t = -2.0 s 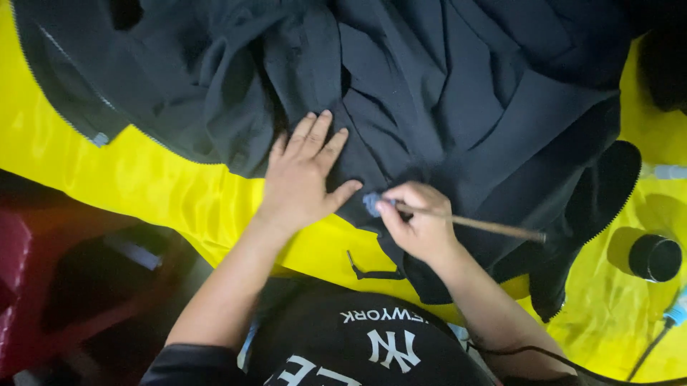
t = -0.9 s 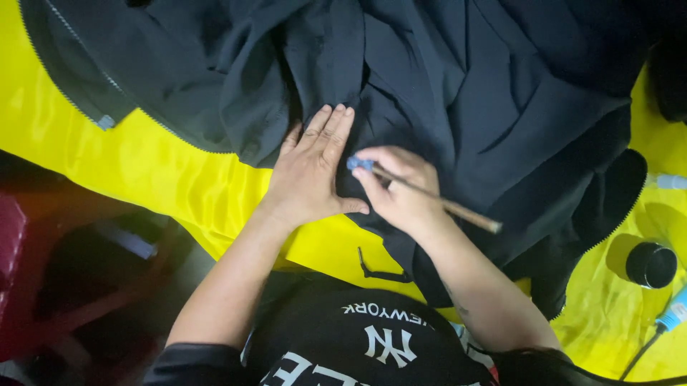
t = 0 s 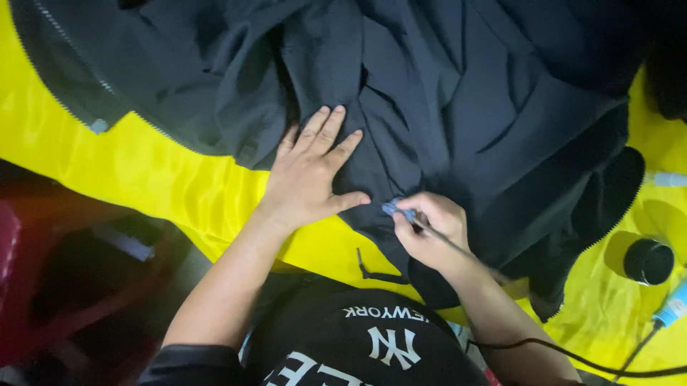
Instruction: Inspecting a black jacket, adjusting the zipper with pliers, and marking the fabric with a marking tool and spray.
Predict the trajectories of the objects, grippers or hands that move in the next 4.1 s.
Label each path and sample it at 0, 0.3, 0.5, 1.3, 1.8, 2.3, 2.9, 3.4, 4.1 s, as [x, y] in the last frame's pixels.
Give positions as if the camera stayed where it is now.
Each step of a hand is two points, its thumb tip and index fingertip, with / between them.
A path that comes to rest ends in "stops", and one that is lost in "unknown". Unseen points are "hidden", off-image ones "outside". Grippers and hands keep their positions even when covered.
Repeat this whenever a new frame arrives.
thin stick with blue cloth tip: [447, 241] [435, 195] [443, 231] [430, 243] [424, 230] [424, 202] [428, 173] [427, 159] [464, 171]
left hand: [371, 199]/[360, 136] [372, 198]/[360, 134] [369, 197]/[360, 136] [370, 209]/[354, 117] [365, 205]/[352, 115] [366, 198]/[347, 110] [364, 205]/[350, 111] [372, 209]/[353, 112] [368, 180]/[361, 138]
right hand: [393, 213]/[395, 206] [370, 159]/[371, 144] [382, 189]/[384, 174] [364, 203]/[358, 189] [363, 199]/[359, 182] [354, 174]/[351, 162] [355, 176]/[357, 166] [357, 163]/[361, 152] [386, 176]/[391, 172]

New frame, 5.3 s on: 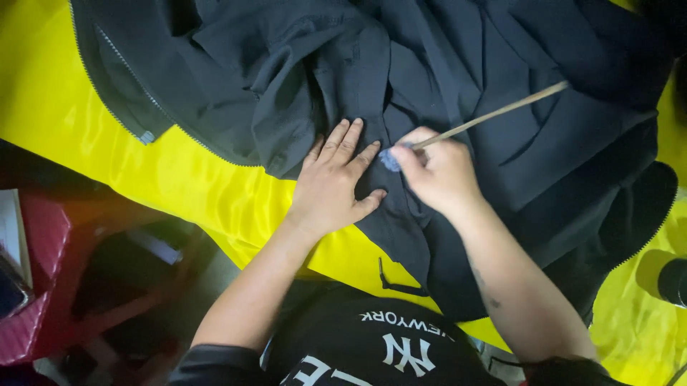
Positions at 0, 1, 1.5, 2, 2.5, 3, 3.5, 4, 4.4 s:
thin stick with blue cloth tip: [474, 122] [433, 152] [456, 182] [435, 158] [432, 135] [467, 118] [472, 100] [458, 135] [456, 122]
left hand: [382, 194]/[379, 147] [381, 200]/[379, 144] [382, 201]/[378, 144] [372, 189]/[360, 115] [383, 201]/[366, 118] [384, 210]/[370, 121] stops
right hand: [392, 150]/[396, 148] [384, 188]/[397, 187] [388, 192]/[399, 191] [356, 171]/[366, 163] [364, 138]/[369, 135] [379, 136]/[382, 130] [381, 119]/[389, 116] [374, 128]/[384, 125] [386, 128]/[396, 125]

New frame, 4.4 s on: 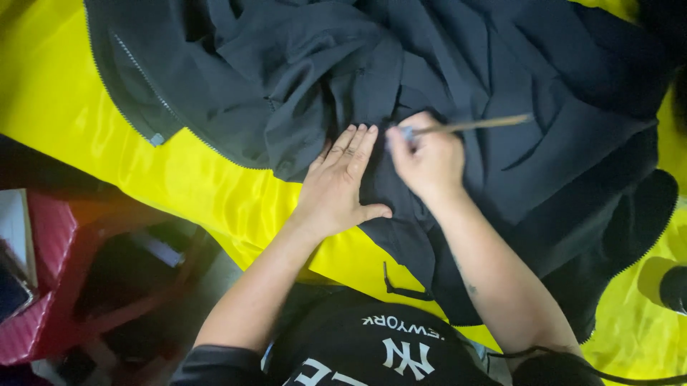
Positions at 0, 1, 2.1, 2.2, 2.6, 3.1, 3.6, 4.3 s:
thin stick with blue cloth tip: [462, 127] [463, 135] [483, 215] [476, 216] [466, 224] [509, 251] outside [637, 378]
left hand: [389, 213]/[377, 128] [391, 212]/[380, 130] [397, 196]/[390, 149] [396, 198]/[389, 149] [403, 199]/[394, 152] [389, 196]/[387, 170] [369, 188]/[373, 187] [370, 188]/[365, 183]
right hand: [392, 131]/[401, 129] [399, 131]/[408, 128] [414, 208]/[415, 203] [415, 211]/[419, 209] [424, 226]/[428, 229] [441, 255]/[443, 256] [557, 334]/[572, 331] [561, 343]/[551, 344]

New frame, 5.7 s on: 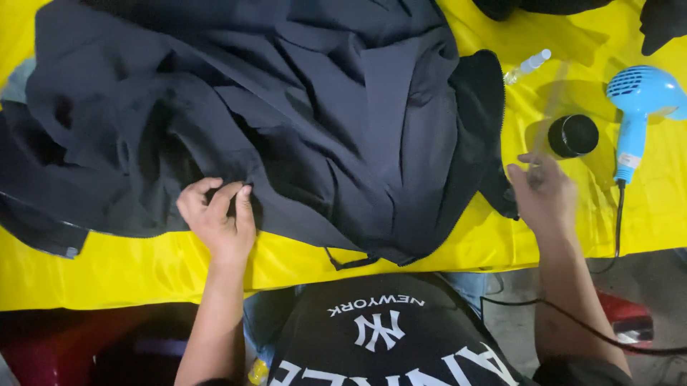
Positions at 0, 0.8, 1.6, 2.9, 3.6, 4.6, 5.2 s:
thin stick with blue cloth tip: [547, 123] [506, 142] stops
small clear spray bottle: [527, 66] [527, 66] [527, 66] [527, 67] [392, 193] [378, 176] [295, 96]
left hand: [241, 186]/[240, 184] [209, 183]/[216, 187] [302, 176]/[271, 126] [346, 220]/[316, 177] [333, 212]/[312, 183] stops
right hand: [511, 164]/[519, 158] [369, 247]/[366, 241] [408, 207]/[402, 209] [510, 71]/[525, 64] [393, 191]/[365, 165] [362, 179]/[353, 164] [287, 95]/[265, 80]

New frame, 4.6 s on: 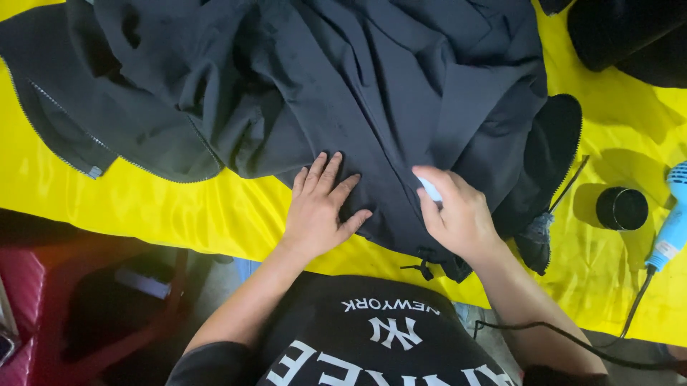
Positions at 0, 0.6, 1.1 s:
small clear spray bottle: [433, 192] [384, 86] [542, 112]
right hand: [418, 190]/[413, 172] [377, 83]/[363, 61] [511, 114]/[526, 102]

